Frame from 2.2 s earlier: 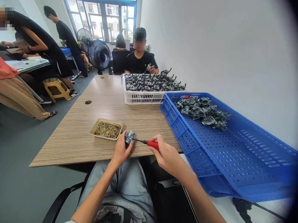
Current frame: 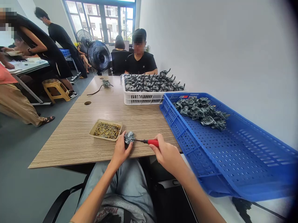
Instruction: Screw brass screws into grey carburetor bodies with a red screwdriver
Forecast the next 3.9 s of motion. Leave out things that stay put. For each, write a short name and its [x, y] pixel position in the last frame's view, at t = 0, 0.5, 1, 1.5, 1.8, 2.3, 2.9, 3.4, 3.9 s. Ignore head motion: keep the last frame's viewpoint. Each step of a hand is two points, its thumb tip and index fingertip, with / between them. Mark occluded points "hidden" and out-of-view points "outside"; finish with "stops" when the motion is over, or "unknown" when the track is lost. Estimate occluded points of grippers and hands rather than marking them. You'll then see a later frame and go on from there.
red-handled screwdriver: [149, 142] [149, 141] [149, 142] [149, 141] [149, 142] [149, 142] [152, 140] [157, 136] [157, 138]
right hand: [152, 145]/[154, 144] [152, 145]/[154, 144] [152, 144]/[154, 143] [152, 144]/[155, 143] [152, 145]/[154, 143] [152, 145]/[154, 143] [154, 140]/[157, 142] [159, 134]/[162, 137] [159, 136]/[162, 140]

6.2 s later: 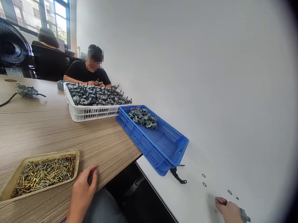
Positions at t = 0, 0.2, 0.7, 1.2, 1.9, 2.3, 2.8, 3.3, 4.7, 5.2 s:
red-handled screwdriver: hidden hidden [157, 128] [152, 126] [145, 125] [143, 129] [136, 140] [119, 168] [136, 149] [135, 149]
grey carburetor body: hidden hidden hidden hidden [147, 118] [141, 121] [127, 127] [109, 156] [103, 159] [103, 159]
left hand: [97, 172]/[97, 167] [98, 172]/[97, 167] [98, 172]/[98, 167] [98, 172]/[100, 167] [98, 173]/[100, 168] [98, 173]/[100, 169] [96, 173]/[99, 170] [97, 174]/[97, 168] [48, 178]/[52, 179] [50, 178]/[52, 179]

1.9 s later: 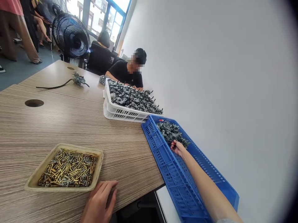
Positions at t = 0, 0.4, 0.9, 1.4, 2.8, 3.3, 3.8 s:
red-handled screwdriver: [174, 144] [174, 152] [175, 173] [141, 197] [161, 175] stops
grey carburetor body: [177, 137] [173, 140] [162, 147] [130, 171] [123, 173] stops
left hand: [116, 190]/[119, 183] [116, 189]/[118, 185] [114, 191]/[117, 186] [116, 193]/[116, 184] [71, 179]/[74, 181] [72, 176]/[73, 178] [123, 172]/[125, 175]

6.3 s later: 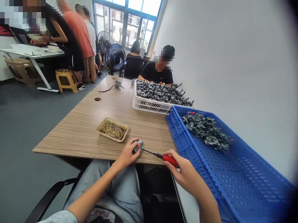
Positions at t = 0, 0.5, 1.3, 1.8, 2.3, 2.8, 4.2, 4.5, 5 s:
left hand: [139, 150]/[141, 149] [139, 149]/[141, 149] [139, 149]/[142, 140] stops

